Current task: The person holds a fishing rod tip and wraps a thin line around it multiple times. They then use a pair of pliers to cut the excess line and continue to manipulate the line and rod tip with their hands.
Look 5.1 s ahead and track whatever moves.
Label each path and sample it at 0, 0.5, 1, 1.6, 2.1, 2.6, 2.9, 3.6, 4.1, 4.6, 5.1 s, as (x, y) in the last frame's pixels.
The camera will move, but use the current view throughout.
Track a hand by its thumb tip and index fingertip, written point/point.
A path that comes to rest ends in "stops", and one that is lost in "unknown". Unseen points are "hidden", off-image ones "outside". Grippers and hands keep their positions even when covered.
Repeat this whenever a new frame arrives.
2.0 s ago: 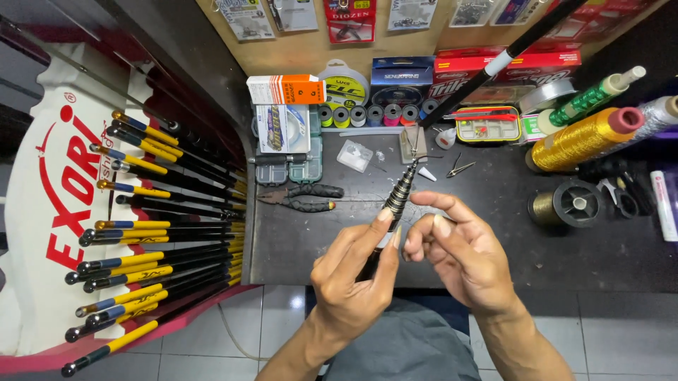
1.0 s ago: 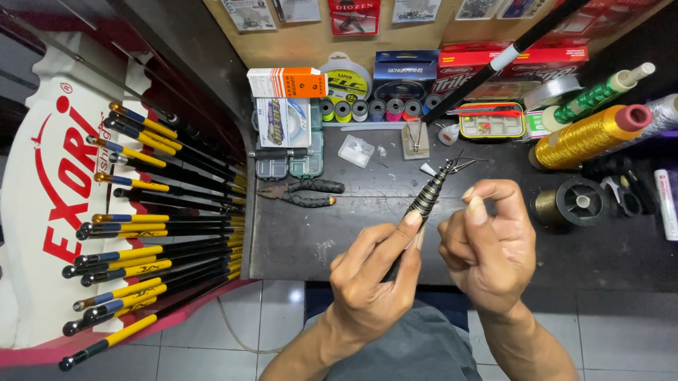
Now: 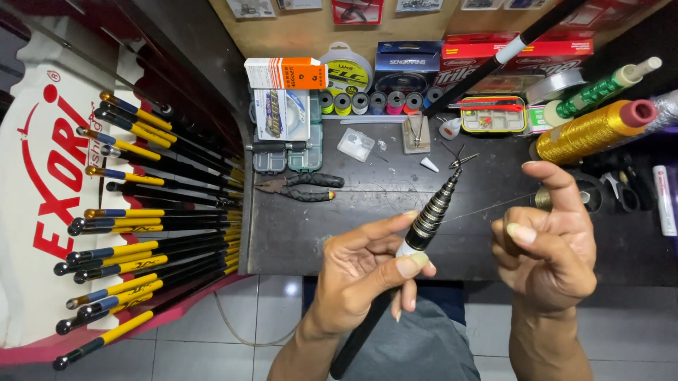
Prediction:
black telescopic fishing rod: (406, 252) (404, 251) (409, 251) (416, 253) (420, 256) (423, 256) (423, 257) (424, 260) (431, 261) (434, 257) (440, 256)
thin wrapping line: (485, 207) (484, 202) (487, 203) (492, 210) (494, 212) (498, 215) (497, 214) (499, 216) (501, 214) stops
left hand: (413, 265)/(416, 214) (431, 265)/(404, 239) (422, 254)/(434, 247) (428, 247)/(443, 256) (430, 245)/(440, 267) (442, 259)/(423, 265) (432, 247)/(448, 257) (441, 250)/(452, 257) (445, 246)/(462, 260) (459, 253)/(462, 253) (480, 246)/(426, 270)
right hand: (523, 230)/(530, 168) (517, 227)/(524, 168) (519, 228)/(528, 172) (517, 232)/(527, 177) (523, 229)/(533, 178) (525, 230)/(536, 180) (526, 229)/(540, 181) (520, 231)/(531, 185) (515, 232)/(527, 186) (513, 232)/(523, 186) (511, 231)/(521, 185)

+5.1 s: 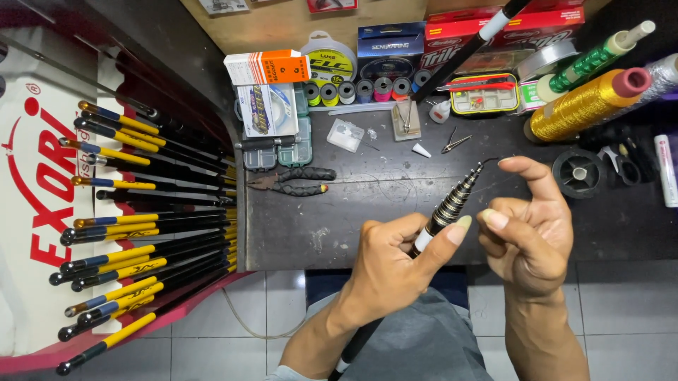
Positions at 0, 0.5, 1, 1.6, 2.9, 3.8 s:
black telescopic fishing rod: (420, 246) (410, 234) (382, 231) (394, 228) (407, 233) (411, 235)
small metal nail clipper: (456, 142) (456, 142) (456, 142) (460, 189) (437, 233) (451, 239)
thin wrapping line: (485, 193) (466, 201) hidden hidden hidden hidden
left hand: (459, 233)/(407, 261) (441, 216)/(412, 247) (405, 211)/(388, 242) (417, 212)/(396, 233) (432, 223)/(403, 239) (436, 223)/(408, 237)
right hand: (494, 215)/(503, 167) (480, 213)/(480, 169) (448, 178)/(454, 162) (459, 184)/(463, 183) (441, 257)/(480, 249) (446, 261)/(498, 251)

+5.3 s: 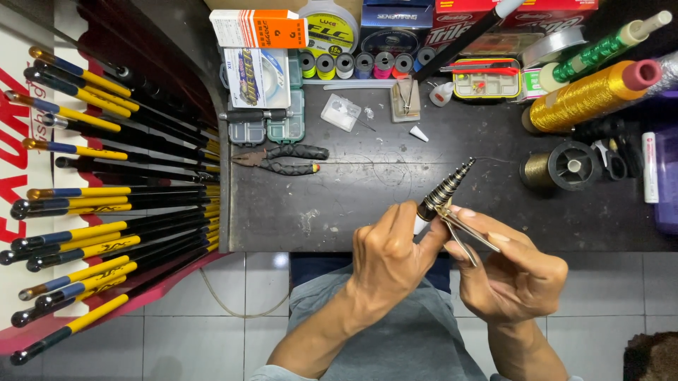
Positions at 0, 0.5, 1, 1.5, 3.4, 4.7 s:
black telescopic fishing rod: (417, 225) (396, 222) (282, 241) (351, 241) (341, 250) (356, 225)
small metal nail clipper: (463, 232) (526, 208) (448, 209) (438, 203) stops
left hand: (446, 218)/(413, 231) (422, 207)/(399, 223) (287, 197)/(308, 216) (377, 205)/(385, 228) (366, 198)/(377, 223) (387, 226)/(346, 222)
right hand: (451, 247)/(495, 236) (512, 219)/(572, 210) (442, 203)/(454, 206) (433, 214)/(416, 177) (630, 273)/(623, 276) (468, 214)/(465, 221)

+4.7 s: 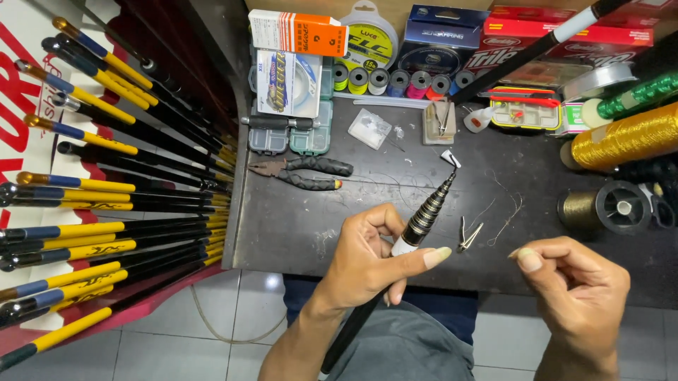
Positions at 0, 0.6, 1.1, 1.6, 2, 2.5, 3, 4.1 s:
black telescopic fishing rod: (400, 252) (418, 260) (432, 262) (432, 256) (436, 255) (442, 250) (445, 256) (449, 266)
thin wrapping line: (471, 248) (483, 249) (489, 252) (489, 251) (488, 250) (488, 248) (492, 251) (495, 257)
left hand: (440, 257)/(387, 247) (430, 239)/(455, 254) (446, 244)/(465, 259) (455, 257)/(429, 253) (459, 276)/(448, 247) (466, 269)/(451, 241) (461, 255)/(460, 253) (459, 251)/(477, 267)
right hand: (524, 251)/(518, 259) (535, 251)/(528, 258) (534, 254)/(529, 260) (534, 254)/(530, 260) (534, 252)/(528, 256) (529, 248)/(525, 254) (534, 251)/(529, 257) (537, 260)/(532, 263)

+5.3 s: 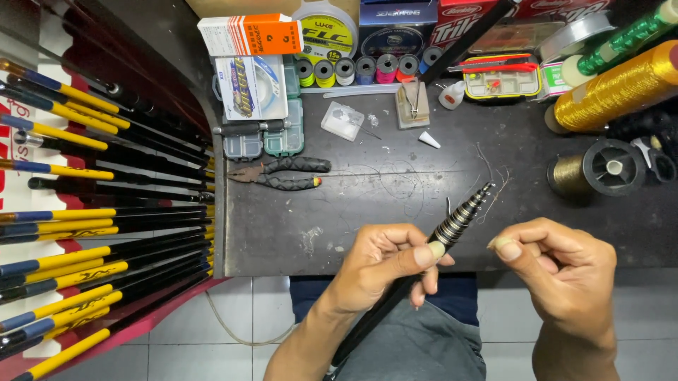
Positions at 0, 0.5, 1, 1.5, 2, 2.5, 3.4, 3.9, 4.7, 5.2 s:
black telescopic fishing rod: (421, 262) (426, 259) (433, 265) (433, 270) (422, 262) (413, 266) (414, 245) (416, 181) (411, 155) (416, 152)
thin wrapping line: (468, 247) (469, 249) (473, 247) (480, 246) (439, 257) (452, 253) (459, 232) (452, 174) (441, 134) (444, 132)
left hand: (433, 254)/(436, 269) (448, 267)/(433, 259) (447, 259)/(458, 271) (451, 243)/(459, 280) (442, 234)/(439, 267) (427, 230)/(443, 278) (434, 240)/(434, 247) (431, 187)/(428, 180) (414, 134)/(440, 153) (425, 121)/(438, 150)
right hand: (499, 242)/(497, 248) (498, 243)/(494, 251) (497, 242)/(495, 250) (509, 227)/(499, 247) (451, 266)/(449, 259) (474, 257)/(476, 251) (483, 232)/(483, 231) (473, 172)/(473, 173) (455, 133)/(458, 138) (458, 132)/(462, 138)

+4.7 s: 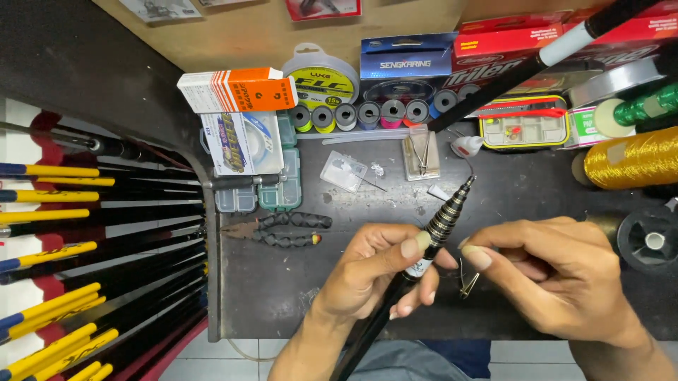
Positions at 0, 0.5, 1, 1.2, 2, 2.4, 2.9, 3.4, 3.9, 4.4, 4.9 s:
black telescopic fishing rod: (415, 268) (420, 272) (425, 258) (427, 244) (427, 236) (430, 243) (446, 242) (453, 234) (460, 228) (446, 223) (448, 217)
thin wrapping line: (450, 247) (455, 250) (461, 236) (471, 221) (467, 214) (473, 213) (484, 217) (498, 207) (504, 203) (494, 201) (496, 205)
left hand: (419, 246)/(449, 264) (431, 239)/(447, 268) (440, 221)/(457, 254) (444, 203)/(464, 238) (435, 192)/(470, 236) (458, 218)/(445, 233) (466, 205)/(482, 232) (471, 191)/(492, 230) (474, 183)/(495, 234) (457, 173)/(494, 220) (498, 240)/(473, 198)
right hand: (467, 250)/(471, 253) (472, 255)/(476, 258) (478, 244)/(482, 247) (493, 232)/(500, 235) (492, 215)/(493, 227) (494, 216)/(492, 218) (504, 219)/(499, 225) (522, 210)/(521, 222) (524, 205)/(520, 219) (520, 200)/(519, 213) (519, 205)/(524, 217)

